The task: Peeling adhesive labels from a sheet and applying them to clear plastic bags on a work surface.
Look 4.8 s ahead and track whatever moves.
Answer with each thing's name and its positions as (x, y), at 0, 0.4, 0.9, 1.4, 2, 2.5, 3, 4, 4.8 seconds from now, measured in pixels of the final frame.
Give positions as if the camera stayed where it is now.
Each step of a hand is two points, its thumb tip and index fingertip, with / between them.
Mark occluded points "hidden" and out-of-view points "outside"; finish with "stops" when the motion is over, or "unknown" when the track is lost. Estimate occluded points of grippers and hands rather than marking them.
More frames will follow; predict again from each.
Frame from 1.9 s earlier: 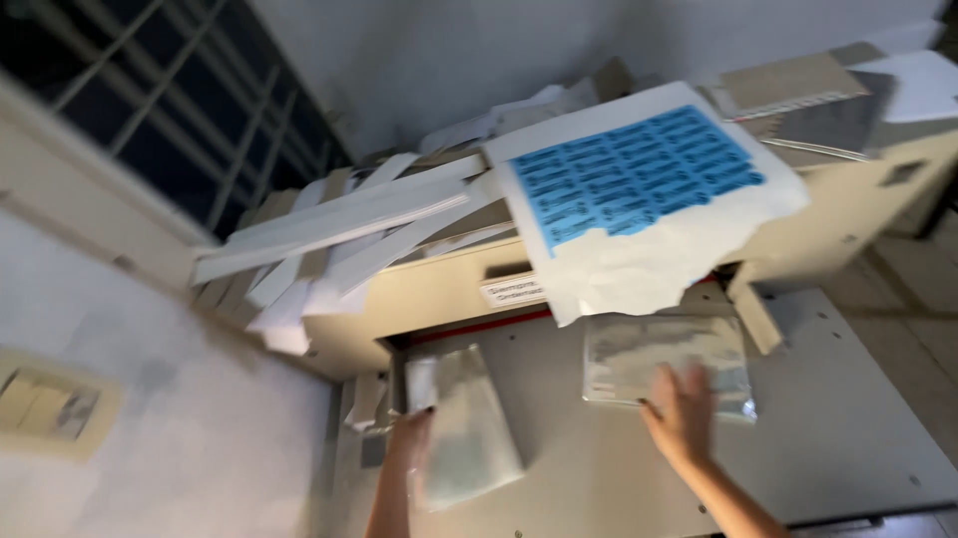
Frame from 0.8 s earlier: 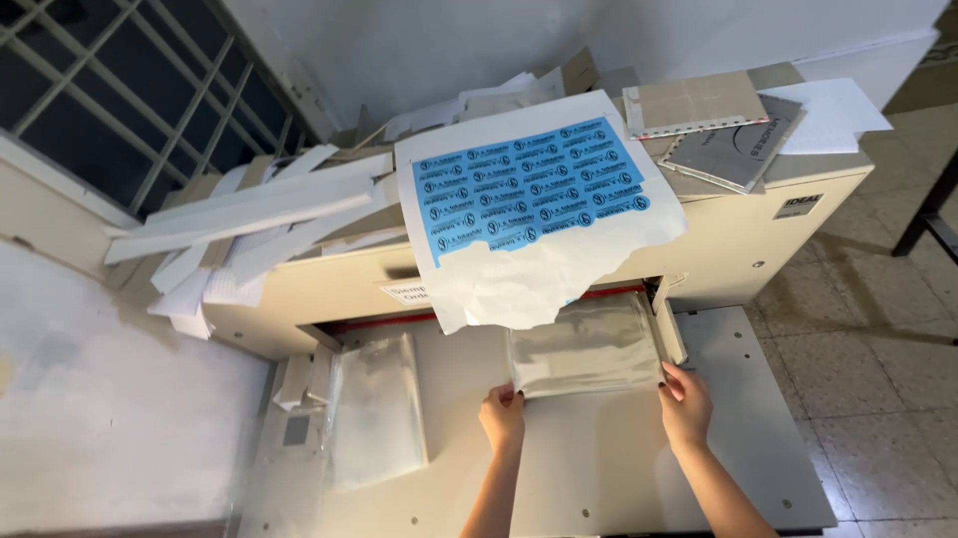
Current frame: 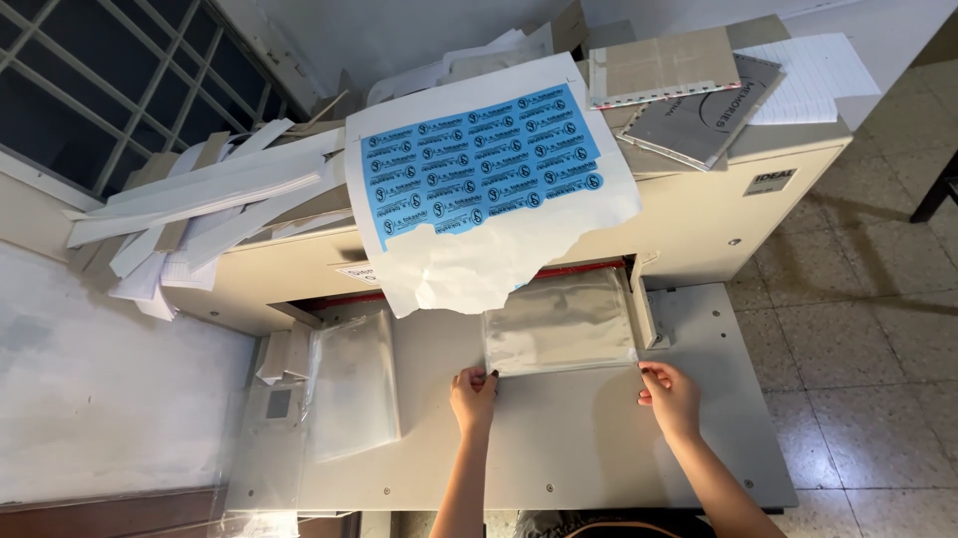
single clear plastic bag: hidden hidden (561, 325) (556, 327) (548, 347) (556, 345) (558, 348) (563, 364) (560, 370)
left hand: (493, 373)/(485, 372) (498, 376)/(485, 375) (498, 376)/(485, 377) (499, 381)/(482, 374) (489, 357)/(455, 323) (578, 344)/(575, 319) (571, 343)/(569, 345) (581, 360)/(571, 343) (576, 300)/(564, 310)
right hand: (648, 373)/(639, 367) (643, 372)/(640, 366) (623, 365)/(625, 357) (610, 364)/(609, 350) (619, 365)/(616, 358) (621, 354)/(615, 356) (621, 353)/(615, 356) (619, 360)/(615, 355) (638, 450)/(631, 447)

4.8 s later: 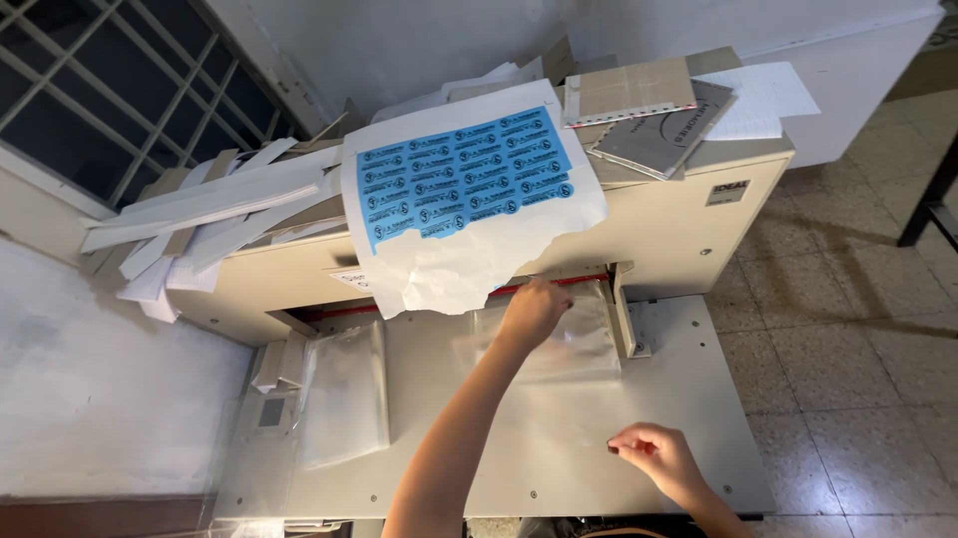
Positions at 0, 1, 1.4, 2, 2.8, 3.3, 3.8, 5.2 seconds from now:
single clear plastic bag: (539, 366) (561, 441) (562, 439) (554, 444) stops
white sheet of blue labels: (470, 193) (470, 193) (470, 193) (470, 193) (470, 193) (470, 193) (440, 181) (459, 174)
left hand: (558, 303)/(546, 312) (543, 422)/(541, 390) (527, 409)/(527, 382) (568, 514)/(570, 461) (553, 528)/(574, 494) (482, 431)/(476, 401) (464, 237)/(451, 211) (426, 212)/(425, 222)
right hand: (617, 449)/(609, 445) (633, 479)/(639, 492) (641, 478)/(642, 492) (622, 490)/(616, 487) outside/(619, 515) (648, 486)/(628, 468) (488, 232)/(483, 221) (461, 219)/(450, 197)

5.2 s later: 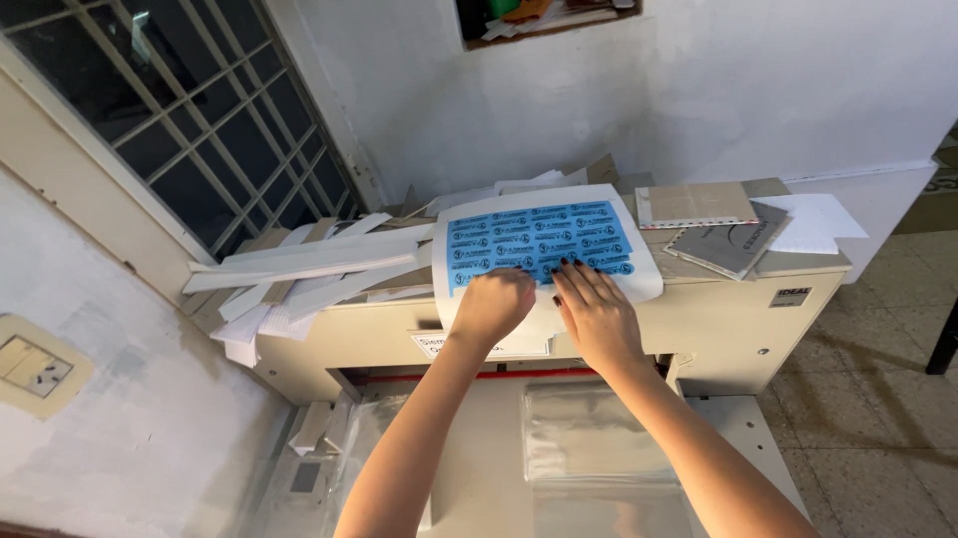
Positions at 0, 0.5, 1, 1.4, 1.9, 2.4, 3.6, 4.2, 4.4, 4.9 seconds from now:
small blue adhesive label: (513, 275) (419, 281) outside outside outside outside stops
left hand: (524, 288)/(521, 296) (415, 297)/(409, 291) outside outside outside outside outside stops
right hand: (561, 296)/(553, 276) (560, 298)/(554, 274) outside outside outside outside outside stops

